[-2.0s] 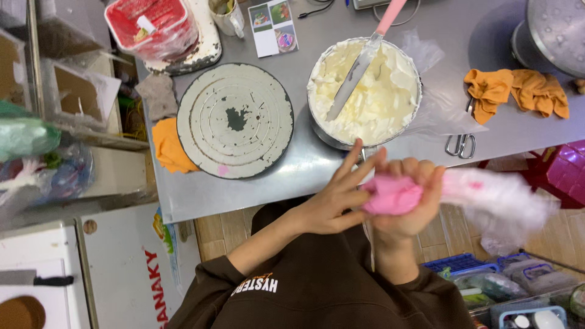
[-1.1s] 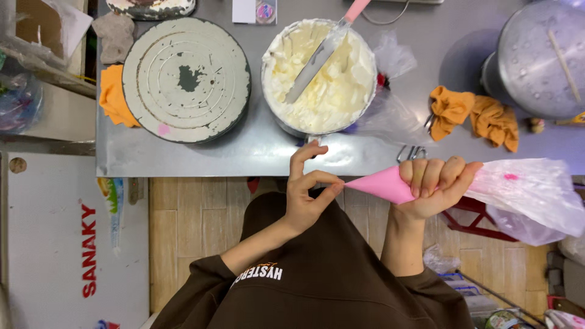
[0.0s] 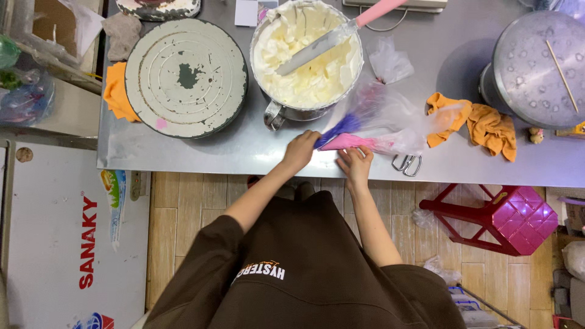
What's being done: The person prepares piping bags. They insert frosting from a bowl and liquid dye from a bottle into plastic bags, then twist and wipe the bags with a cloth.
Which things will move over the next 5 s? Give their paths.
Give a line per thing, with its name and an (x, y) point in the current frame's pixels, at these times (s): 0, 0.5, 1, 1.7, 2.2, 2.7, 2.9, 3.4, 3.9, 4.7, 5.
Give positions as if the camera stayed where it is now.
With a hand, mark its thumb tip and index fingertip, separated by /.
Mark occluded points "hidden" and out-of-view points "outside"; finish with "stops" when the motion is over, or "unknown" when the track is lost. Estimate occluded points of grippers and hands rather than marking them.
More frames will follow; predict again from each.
orange cloth: (118, 92) (118, 92) (118, 92) (97, 94) outside (25, 105) (13, 106) (35, 109) (65, 125) outside outside
left hand: (313, 146)/(319, 137) (299, 165)/(301, 150) (153, 155)/(150, 150) (89, 88)/(90, 91) (22, 109)/(20, 89) outside outside (47, 123)/(53, 111) (81, 129)/(95, 103) (28, 106)/(77, 90) outside/(38, 63)
right hand: (349, 145)/(361, 141) (351, 166)/(359, 157) (205, 168)/(200, 162) (127, 143)/(127, 137) (2, 98)/(19, 61) (118, 121)/(99, 108) (106, 131)/(120, 109) (104, 117)/(85, 99) (124, 124)/(134, 108) outside (6, 170)/outside

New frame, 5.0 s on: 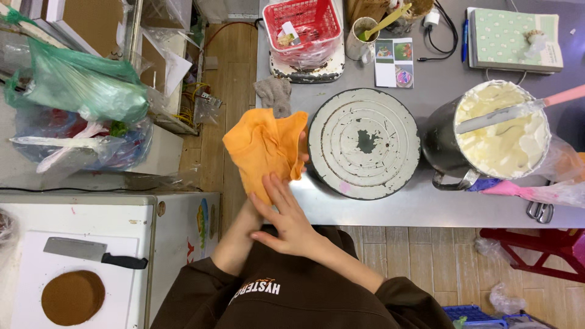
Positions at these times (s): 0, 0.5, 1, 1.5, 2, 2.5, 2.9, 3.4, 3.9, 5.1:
orange cloth: (265, 151) (313, 167) (291, 189) (278, 167) (297, 168) (266, 168) (274, 153) (283, 153) (283, 153) hidden
left hand: (253, 137)/(297, 133) (302, 162)/(348, 154) (272, 170)/(306, 163) (249, 152)/(276, 137) (245, 164)/(284, 136) (229, 171)/(256, 163) (264, 153)/(266, 142) (256, 171)/(239, 162) (264, 272)/(251, 281) outside
right hand: (254, 237)/(253, 195) (346, 185)/(333, 164) (295, 187)/(298, 149) (259, 231)/(255, 188) (315, 157)/(291, 147) (272, 194)/(276, 166) (301, 208)/(298, 185) (314, 220)/(307, 203) (323, 236)/(304, 232) outside

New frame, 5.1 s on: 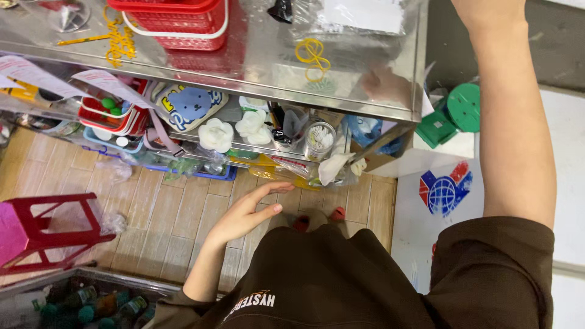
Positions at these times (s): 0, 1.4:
left hand: (281, 208)/(288, 184) (305, 201)/(317, 182)
right hand: (445, 7)/(448, 1) (431, 40)/(437, 37)

